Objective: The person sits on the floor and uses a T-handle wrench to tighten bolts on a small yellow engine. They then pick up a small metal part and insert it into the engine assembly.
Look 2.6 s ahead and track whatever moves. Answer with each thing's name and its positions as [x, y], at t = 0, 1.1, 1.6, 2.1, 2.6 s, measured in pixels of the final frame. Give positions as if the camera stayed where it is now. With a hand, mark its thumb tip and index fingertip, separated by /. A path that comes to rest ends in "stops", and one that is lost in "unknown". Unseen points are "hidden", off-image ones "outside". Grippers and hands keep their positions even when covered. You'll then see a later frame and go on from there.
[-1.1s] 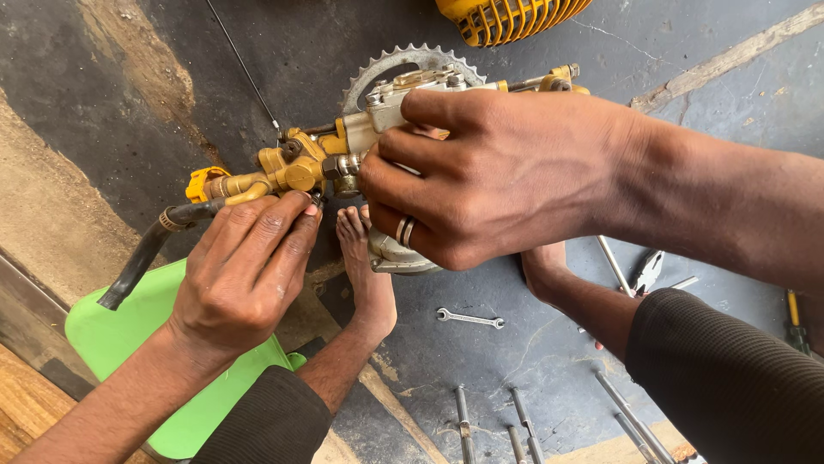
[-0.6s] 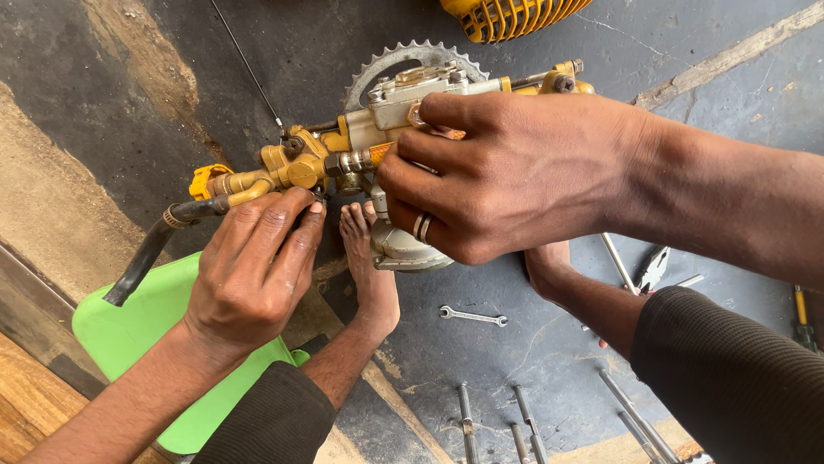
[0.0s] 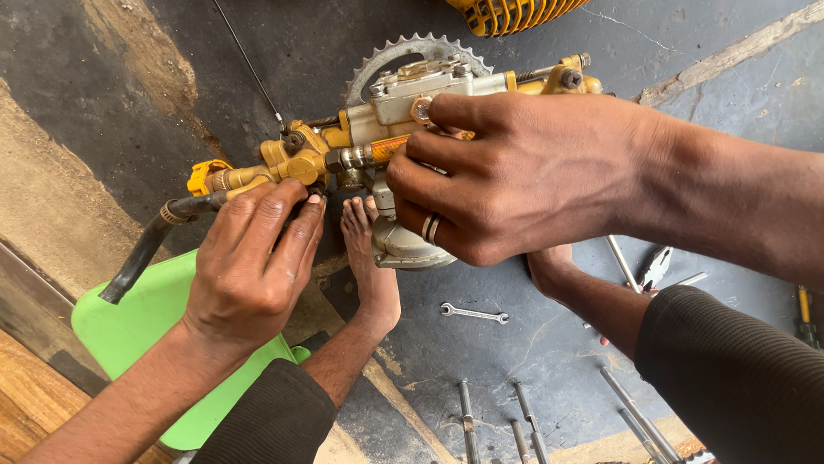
metal T-handle wrench: [623, 264] [623, 264] [604, 242] outside hidden
left hand: [314, 218]/[311, 195] [320, 224]/[303, 198] [381, 239]/[354, 218] outside unknown
right hand: [462, 200]/[452, 175] [536, 196]/[524, 170] [536, 192]/[526, 167] outside unknown

